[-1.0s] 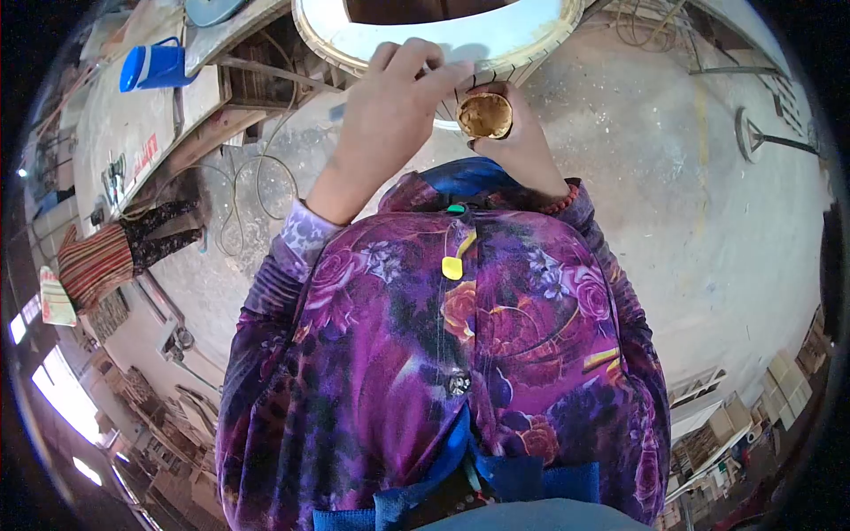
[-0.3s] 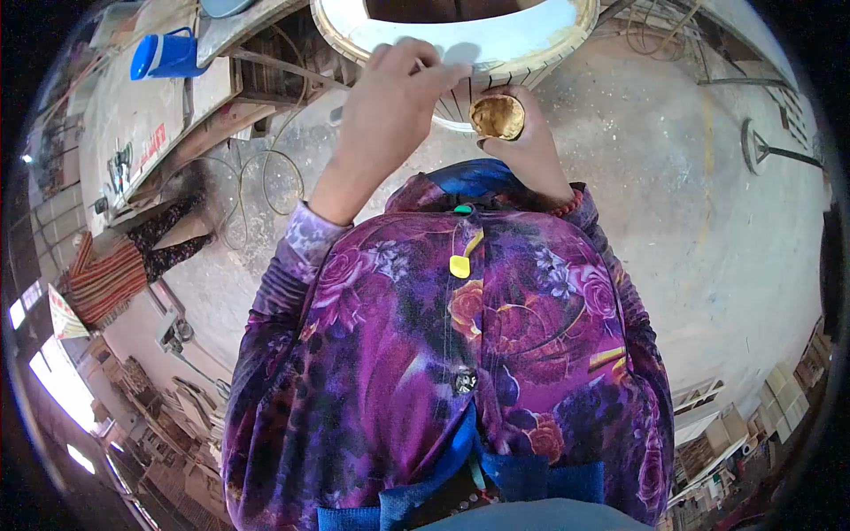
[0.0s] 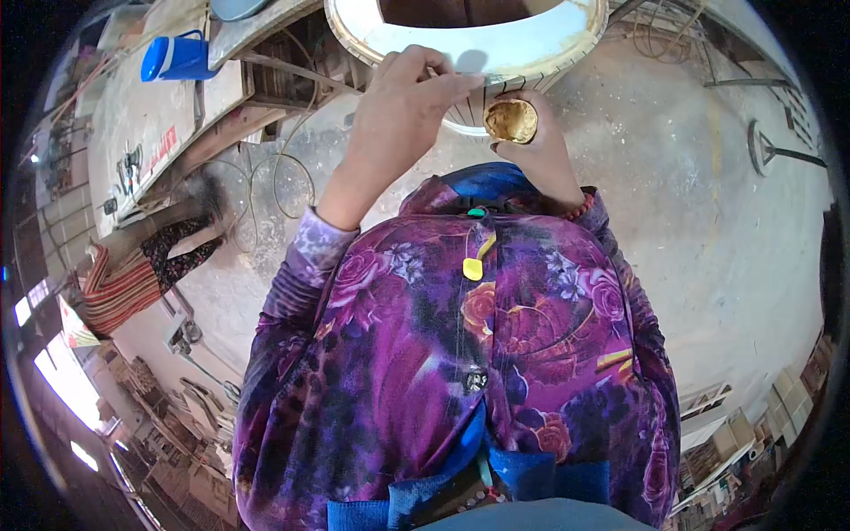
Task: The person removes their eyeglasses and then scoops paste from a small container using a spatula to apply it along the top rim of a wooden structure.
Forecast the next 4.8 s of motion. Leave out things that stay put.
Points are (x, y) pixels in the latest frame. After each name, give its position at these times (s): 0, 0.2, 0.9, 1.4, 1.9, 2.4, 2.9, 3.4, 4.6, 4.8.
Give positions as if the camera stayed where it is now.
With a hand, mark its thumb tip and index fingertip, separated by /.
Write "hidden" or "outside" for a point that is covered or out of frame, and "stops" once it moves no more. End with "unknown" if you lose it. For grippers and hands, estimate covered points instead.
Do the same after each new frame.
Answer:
small round container of tan paste: (510, 121) (509, 120) (507, 119) (505, 117) (508, 123) (512, 126) (514, 127) (476, 150) (518, 129) (517, 130)
thin gray metal spatula: (351, 118) (341, 113) (343, 129) (330, 118) (320, 119) (309, 116) (320, 130) (345, 170) (364, 138) (357, 131)
left hand: (444, 97)/(480, 80) (426, 94)/(473, 73) (443, 108)/(477, 91) (416, 92)/(449, 77) (407, 104)/(450, 92) (402, 106)/(447, 91) (408, 104)/(441, 87) (436, 171)/(452, 158) (461, 118)/(489, 105) (461, 97)/(485, 81)
right hand: (495, 143)/(507, 100) (493, 142)/(504, 99) (490, 140)/(505, 101) (486, 142)/(500, 99) (486, 146)/(500, 104) (490, 148)/(505, 106) (491, 149)/(506, 109) (478, 174)/(461, 127) (499, 151)/(515, 106) (499, 153)/(513, 111)

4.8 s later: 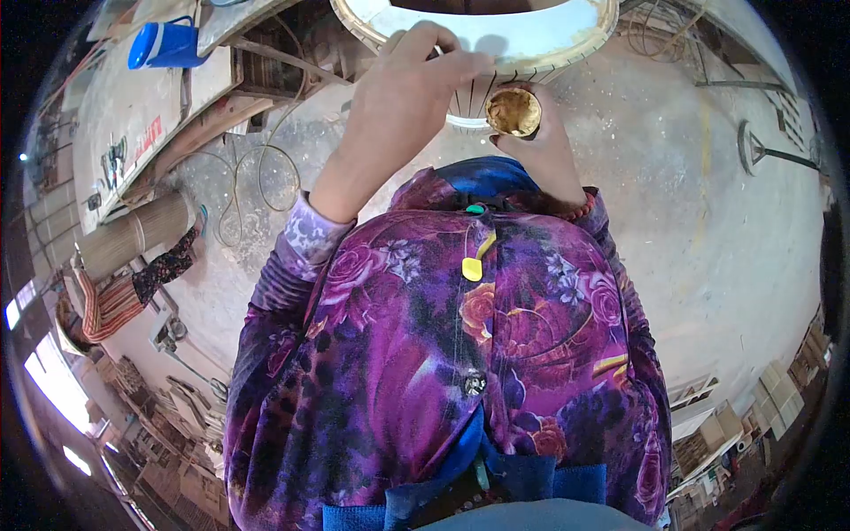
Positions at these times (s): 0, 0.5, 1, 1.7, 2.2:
thin gray metal spatula: (347, 106) (347, 112) (348, 118) (332, 113) (321, 109)
left hand: (458, 73)/(483, 58) (484, 92)/(508, 82) (459, 87)/(479, 71) (431, 91)/(455, 79) (429, 92)/(457, 80)

